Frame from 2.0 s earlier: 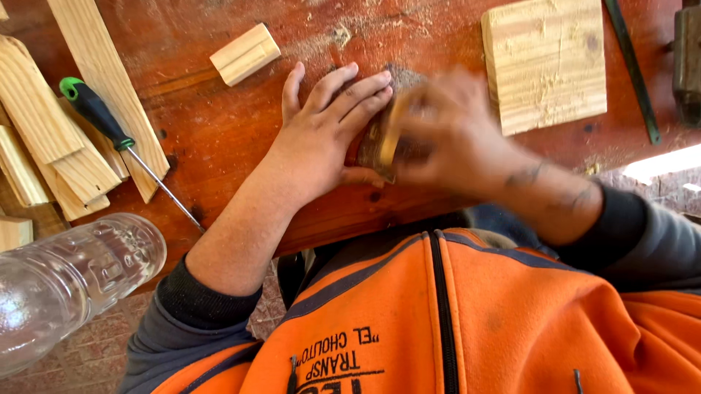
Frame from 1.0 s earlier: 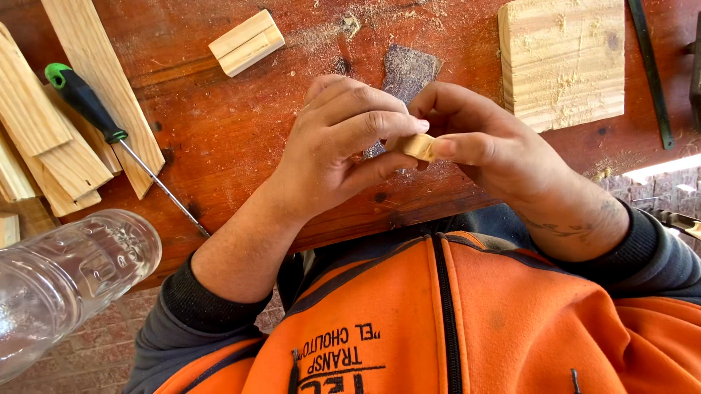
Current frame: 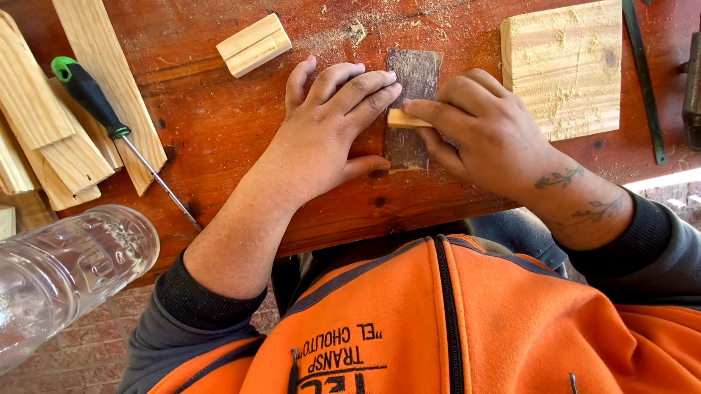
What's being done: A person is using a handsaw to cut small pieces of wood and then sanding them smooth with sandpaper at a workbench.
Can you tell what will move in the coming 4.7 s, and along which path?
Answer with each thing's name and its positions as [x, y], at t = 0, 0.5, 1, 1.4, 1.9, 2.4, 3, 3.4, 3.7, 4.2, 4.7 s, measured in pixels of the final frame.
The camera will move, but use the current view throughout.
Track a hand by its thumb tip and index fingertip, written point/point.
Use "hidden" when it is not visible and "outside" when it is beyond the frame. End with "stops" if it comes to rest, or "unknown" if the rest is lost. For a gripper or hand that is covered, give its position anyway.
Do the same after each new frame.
small wooden block: [414, 118] [406, 133] [414, 116] [403, 132] [401, 135] [441, 106] [423, 123] [419, 148] [412, 118] [415, 108] [400, 129]
dark sandpaper piece: [411, 107] [399, 126] [395, 129] [394, 128] [393, 127] [397, 127] [401, 104] [401, 104] [398, 125] stops
left hand: [389, 167]/[396, 89] [390, 179]/[399, 87] [387, 181]/[398, 84] [385, 184]/[397, 84] [386, 184]/[396, 82] [381, 183]/[395, 83] [402, 141]/[403, 126] [409, 149]/[405, 126] [387, 180]/[400, 84] [387, 191]/[399, 78] [387, 188]/[398, 78]
right hand: [416, 122]/[405, 106] [404, 137]/[392, 127] [409, 117]/[401, 103] [410, 140]/[396, 133] [413, 146]/[400, 138] [443, 113]/[432, 90] [452, 134]/[440, 101] [430, 148]/[419, 127] [419, 123]/[404, 111] [419, 112]/[411, 96] [414, 141]/[391, 123]

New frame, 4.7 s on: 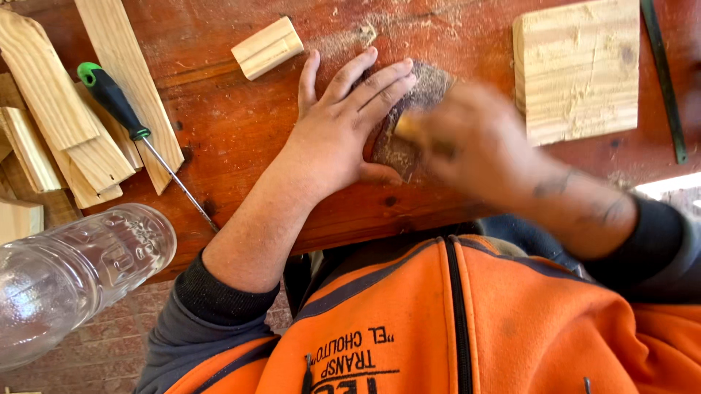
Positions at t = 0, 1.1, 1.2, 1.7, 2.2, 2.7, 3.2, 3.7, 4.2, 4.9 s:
small wooden block: [413, 129] [418, 125] [408, 149] [461, 115] [442, 157] [424, 164] [426, 125] [417, 129] [414, 137] [417, 115]
dark sandpaper piece: [406, 123] [409, 120] [408, 124] [408, 110] [406, 107] [406, 107] [407, 115] [401, 126] stops
left hand: [400, 188]/[411, 79] [401, 186]/[412, 73] [400, 189]/[410, 80] [418, 159]/[396, 65] [413, 145]/[410, 129] [406, 140]/[424, 117] [409, 188]/[404, 74] [395, 181]/[409, 89] [400, 182]/[405, 84] [391, 186]/[405, 81]
right hand: [427, 140]/[404, 123] [431, 129]/[407, 122] [415, 156]/[398, 148] [462, 111]/[445, 101] [455, 146]/[425, 155] [441, 214]/[428, 148] [424, 155]/[422, 111] [413, 153]/[415, 125] [407, 165]/[412, 135] [413, 139]/[426, 112]

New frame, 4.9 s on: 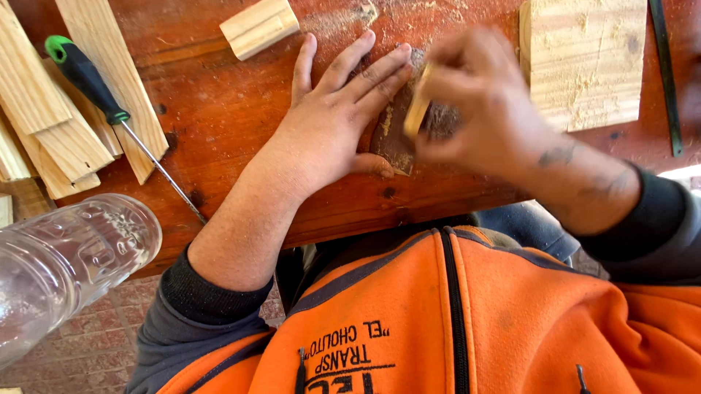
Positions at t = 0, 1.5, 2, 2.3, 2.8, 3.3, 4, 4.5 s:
small wooden block: [418, 102] [406, 129] [483, 72] [444, 126] [426, 100] [409, 131] [415, 131] [411, 138]
dark sandpaper piece: [402, 114] [400, 115] [407, 113] [410, 86] [404, 111] stops
left hand: [389, 176]/[407, 65] [396, 174]/[408, 66] [383, 170]/[406, 69] [417, 145]/[435, 86] [404, 155]/[407, 54] [404, 170]/[406, 63] [403, 168]/[404, 63] [395, 169]/[403, 64]
right hand: [413, 127]/[429, 98] [391, 160]/[404, 130] [531, 80]/[488, 47] [484, 124]/[436, 116] [421, 135]/[420, 91] [406, 162]/[403, 132] [423, 161]/[415, 138] [412, 171]/[406, 138]

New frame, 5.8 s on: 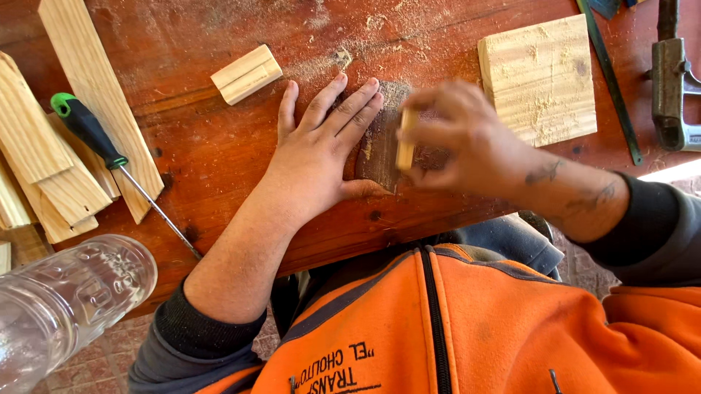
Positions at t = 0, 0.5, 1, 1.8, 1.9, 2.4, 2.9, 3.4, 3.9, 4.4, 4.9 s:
small wooden block: [406, 139] [412, 127] [425, 150] [393, 134] [385, 134] [381, 145] [386, 136] [384, 146] [431, 103] [413, 150] [409, 120]
left hand: [385, 194]/[380, 97] [385, 193]/[380, 96] [385, 149]/[390, 105] [374, 172]/[373, 102] [373, 172]/[374, 104] [381, 189]/[377, 101] [380, 194]/[376, 99] [386, 198]/[369, 68] [386, 142]/[383, 113] [398, 158]/[383, 140] [388, 173]/[382, 97]
right hand: [408, 164]/[404, 141] [411, 155]/[407, 126] [459, 136]/[422, 123] [389, 141]/[409, 128] [390, 141]/[393, 129] [393, 153]/[391, 142] [398, 149]/[396, 130] [402, 155]/[404, 152] [438, 127]/[425, 107] [442, 162]/[396, 140] [406, 153]/[402, 118]

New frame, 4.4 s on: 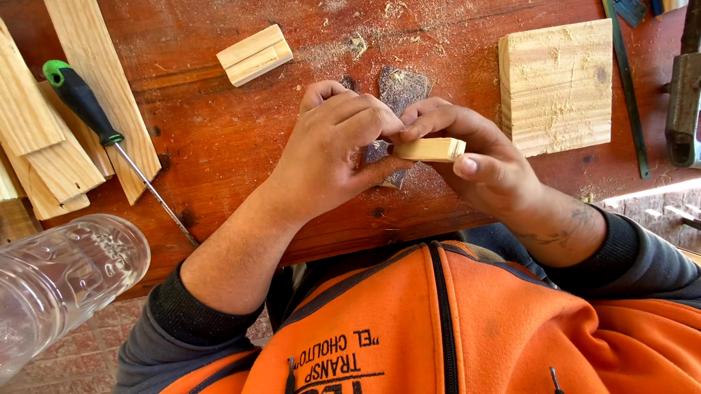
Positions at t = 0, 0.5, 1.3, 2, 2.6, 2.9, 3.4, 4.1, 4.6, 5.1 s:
small wooden block: [428, 149] [424, 116] [436, 163] [431, 159] [415, 125] [414, 114] [417, 111] [405, 129] [401, 160] [401, 150]
dark sandpaper piece: [398, 118] [391, 133] [380, 121] [380, 121] [391, 131] stops
left hand: [411, 155]/[397, 135] [396, 170]/[397, 90] [414, 163]/[412, 113] [398, 154]/[394, 163] [388, 181]/[394, 100] [383, 184]/[394, 97] [381, 187]/[394, 95] [385, 184]/[393, 97] stops
right hand: [460, 164]/[412, 137] [417, 150]/[417, 114] [467, 196]/[439, 136] [474, 162]/[421, 154] [407, 152]/[410, 114] [404, 145]/[411, 103] [407, 140]/[419, 106] [397, 162]/[400, 127] [400, 188]/[395, 152] [400, 179]/[397, 140]

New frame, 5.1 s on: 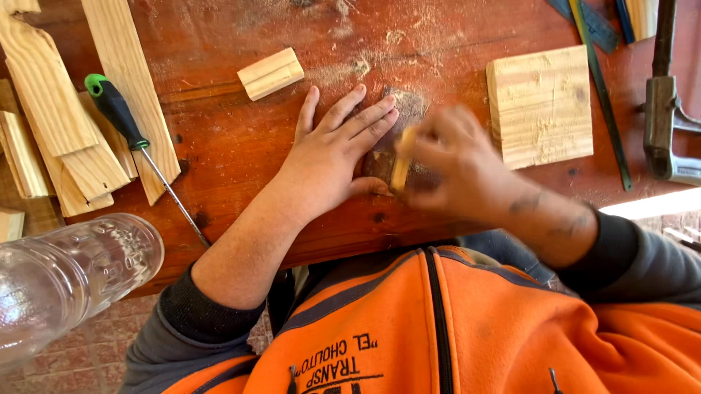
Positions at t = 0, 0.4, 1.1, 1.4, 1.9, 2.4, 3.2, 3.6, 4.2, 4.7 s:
small wooden block: [403, 160] [404, 152] [407, 144] [401, 165] [416, 128] [418, 118] [418, 134] [416, 145] [410, 128] [402, 151]
left hand: [390, 189]/[396, 113] [388, 191]/[396, 114] [388, 193]/[396, 112] [385, 192]/[396, 113] [387, 189]/[397, 111] [386, 188]/[395, 111] [400, 174]/[399, 112] [401, 149]/[407, 138] [388, 157]/[390, 124] [387, 188]/[393, 125]
right hand: [401, 186]/[399, 150] [402, 182]/[401, 151] [398, 174]/[405, 139] [396, 194]/[394, 156] [406, 157]/[420, 124] [408, 150]/[420, 117] [436, 138]/[407, 119] [445, 137]/[405, 140] [403, 166]/[409, 114] [394, 179]/[407, 149]

